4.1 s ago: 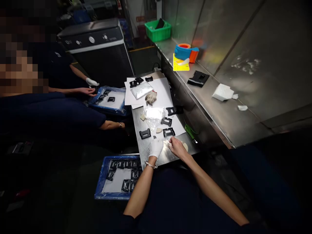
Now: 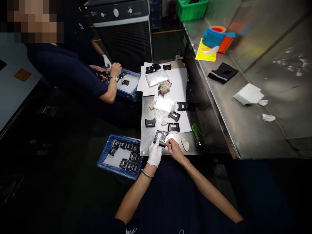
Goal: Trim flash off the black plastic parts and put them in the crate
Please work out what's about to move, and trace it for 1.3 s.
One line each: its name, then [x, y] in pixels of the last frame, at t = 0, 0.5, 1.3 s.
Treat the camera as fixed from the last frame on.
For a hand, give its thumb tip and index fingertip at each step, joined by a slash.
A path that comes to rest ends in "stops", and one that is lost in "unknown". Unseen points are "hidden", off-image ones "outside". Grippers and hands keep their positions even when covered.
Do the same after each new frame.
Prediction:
black plastic part: [161, 138] [154, 138] [131, 155]
right hand: [167, 142]/[167, 146] [161, 145]/[161, 148] [133, 157]/[133, 158]

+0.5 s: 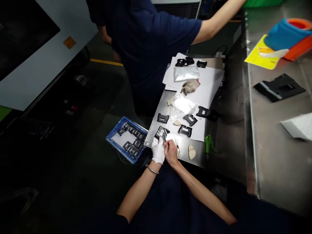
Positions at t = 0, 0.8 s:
black plastic part: [162, 135] [136, 141]
right hand: [167, 144]/[166, 146] [137, 144]/[138, 145]

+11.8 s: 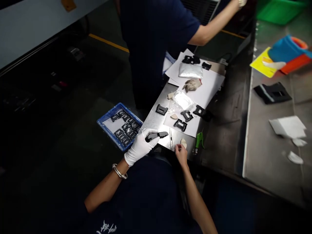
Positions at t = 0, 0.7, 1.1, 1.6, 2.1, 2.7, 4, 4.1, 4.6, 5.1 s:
black plastic part: [156, 136] [165, 112] [179, 120] [178, 126] [182, 118] [182, 116] [180, 115] stops
metal trimming knife: [171, 139] [182, 123] [191, 124] [200, 131] [203, 118] [200, 115] [197, 112] [197, 112] [195, 114] [195, 114]
left hand: [158, 138]/[158, 132] [165, 113]/[167, 110] [178, 125]/[182, 118] [179, 134]/[180, 126] [189, 124]/[190, 118] [190, 122]/[192, 116] [188, 123]/[189, 116] stops
right hand: [175, 146]/[176, 146] [179, 123]/[177, 125] [182, 120]/[180, 127] [187, 131]/[187, 137] [204, 127]/[201, 122] [197, 123]/[195, 116] [194, 120]/[194, 116] [194, 120]/[194, 116] [194, 121]/[193, 118] [193, 121]/[192, 118]

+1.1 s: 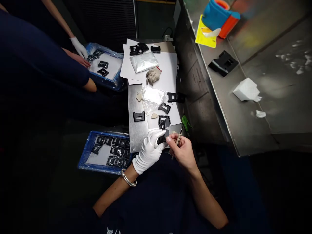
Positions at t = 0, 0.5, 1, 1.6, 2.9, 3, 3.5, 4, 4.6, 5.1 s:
black plastic part: [164, 136] [167, 148] [166, 138] [164, 136] [162, 136] stops
metal trimming knife: [178, 140] [190, 146] [187, 135] [183, 134] [178, 133] [178, 133] [177, 135] [177, 135] [175, 138] [175, 139]
left hand: [166, 142]/[166, 132] [173, 156]/[168, 145] [175, 141]/[173, 133] [175, 138]/[174, 132] [175, 142]/[171, 133] [175, 142]/[171, 133] [175, 143]/[173, 135] [175, 144]/[172, 134] [173, 143]/[171, 136] [172, 143]/[171, 135]
right hand: [167, 138]/[168, 141] [178, 152]/[181, 154] [191, 139]/[185, 133] [182, 138]/[178, 131] [179, 136]/[176, 133] [179, 136]/[177, 133] [179, 138]/[176, 134] [178, 138]/[175, 135] [177, 141]/[174, 137] [178, 141]/[174, 137]

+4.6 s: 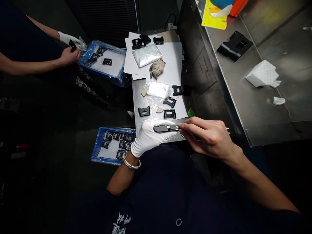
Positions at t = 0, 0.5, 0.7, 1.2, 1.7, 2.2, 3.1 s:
black plastic part: [166, 129] [166, 128] [166, 128] [167, 128] [169, 128] [166, 123] [165, 122]
metal trimming knife: [180, 127] [180, 128] [180, 128] [190, 134] [188, 139] [183, 130] [172, 127]
left hand: [179, 134]/[176, 126] [178, 133]/[176, 126] [177, 132]/[174, 125] [176, 130]/[176, 122] [177, 131]/[177, 124] [170, 124]/[168, 116] [167, 123]/[167, 115]
right hand: [183, 131]/[179, 127] [183, 131]/[180, 127] [182, 133]/[179, 128] [179, 136]/[178, 125] [181, 140]/[178, 136] [180, 137]/[178, 124] [176, 132]/[174, 122]

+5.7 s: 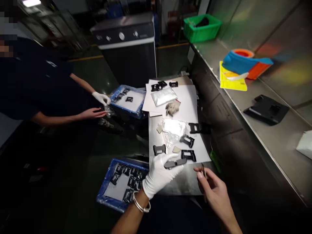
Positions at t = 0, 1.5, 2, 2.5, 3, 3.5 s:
black plastic part: [175, 163] [165, 156] [157, 153] [148, 148] [151, 157] [151, 162]
metal trimming knife: [204, 172] [186, 155] [183, 159] [181, 162] [178, 166] [178, 166]
left hand: [182, 166]/[178, 157] [167, 158]/[168, 156] [160, 145]/[159, 146] [144, 102]/[147, 102] [152, 157]/[154, 156] [153, 163]/[154, 162]
right hand: [197, 171]/[194, 170] [182, 159]/[184, 160] unknown

